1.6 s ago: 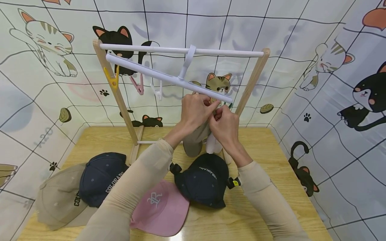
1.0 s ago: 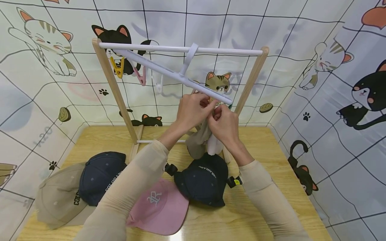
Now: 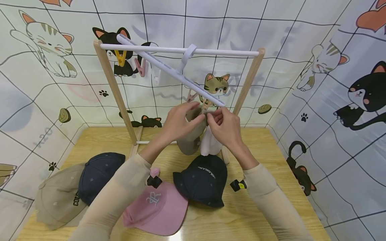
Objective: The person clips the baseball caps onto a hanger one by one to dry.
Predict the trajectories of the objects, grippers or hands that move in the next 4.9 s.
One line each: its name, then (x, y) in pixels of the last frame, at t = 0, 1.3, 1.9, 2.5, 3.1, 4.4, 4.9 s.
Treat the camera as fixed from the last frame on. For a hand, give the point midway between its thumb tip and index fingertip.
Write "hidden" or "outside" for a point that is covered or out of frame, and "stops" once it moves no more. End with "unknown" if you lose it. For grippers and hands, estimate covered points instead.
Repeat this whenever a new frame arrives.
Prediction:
black baseball cap: (202, 180) (202, 180) (202, 180) (204, 180) (204, 180) (199, 175) (188, 175)
left hand: (204, 110) (184, 162) (196, 186) (202, 199) (203, 195) (184, 168) (181, 157)
right hand: (213, 115) (214, 125) (204, 124) (197, 118) (193, 110) (193, 101) (200, 99)

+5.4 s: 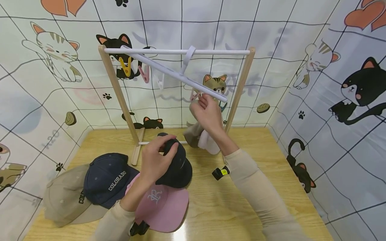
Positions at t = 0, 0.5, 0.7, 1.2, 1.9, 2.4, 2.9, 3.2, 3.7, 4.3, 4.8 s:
black baseball cap: (177, 164) (174, 148) (173, 139) (171, 135) (172, 133) (172, 134) (172, 134) (170, 135) (170, 136) (171, 142) (175, 135)
left hand: (179, 140) (174, 121) (172, 117) (167, 112) (171, 110) (171, 111) (171, 112) (170, 112) (171, 113) (175, 116) (178, 113)
right hand: (200, 98) (199, 97) (198, 95) (193, 95) (193, 92) (196, 90) (189, 90) (187, 90) (186, 89) (191, 93) (197, 96)

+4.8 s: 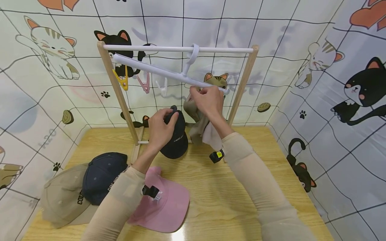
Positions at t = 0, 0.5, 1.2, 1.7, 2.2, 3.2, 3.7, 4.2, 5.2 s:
black baseball cap: (176, 135) (180, 131) (185, 129) (188, 128) (189, 127) (192, 124) (193, 123) (194, 124) (190, 122)
left hand: (179, 112) (185, 110) (190, 110) (193, 110) (194, 109) (194, 106) (195, 106) (196, 105) (183, 112)
right hand: (199, 95) (199, 96) (200, 96) (199, 97) (199, 97) (197, 96) (198, 97) (198, 97) (200, 104)

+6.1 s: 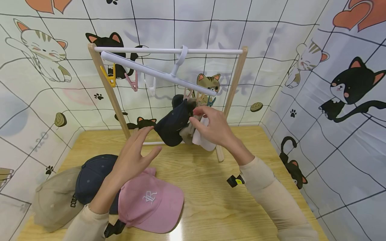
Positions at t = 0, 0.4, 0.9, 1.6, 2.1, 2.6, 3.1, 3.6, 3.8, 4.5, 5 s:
left hand: (159, 138) (145, 154) (132, 169) (131, 181) (130, 185) (130, 186) (134, 183) (137, 178) (139, 177) (146, 171) (148, 170)
right hand: (194, 116) (190, 117) (179, 116) (164, 107) (159, 101) (156, 93) (153, 89) (150, 88) (149, 88) (146, 87) (147, 86)

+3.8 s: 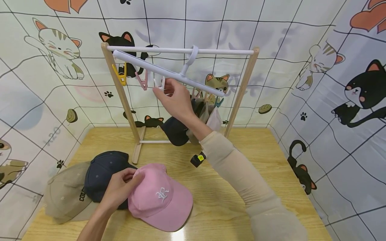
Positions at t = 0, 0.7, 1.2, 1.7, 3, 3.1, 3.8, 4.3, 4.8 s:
pink baseball cap: (160, 196) (161, 193) (162, 192) (164, 188) (156, 151) (157, 149) (161, 139) (164, 136) (165, 136)
left hand: (146, 175) (153, 169) (155, 169) (159, 166) (153, 128) (154, 126) (160, 117) (164, 114) (164, 111)
right hand: (159, 87) (156, 86) (156, 85) (157, 84) (161, 89) (162, 90) (164, 96) (164, 98) (164, 99)

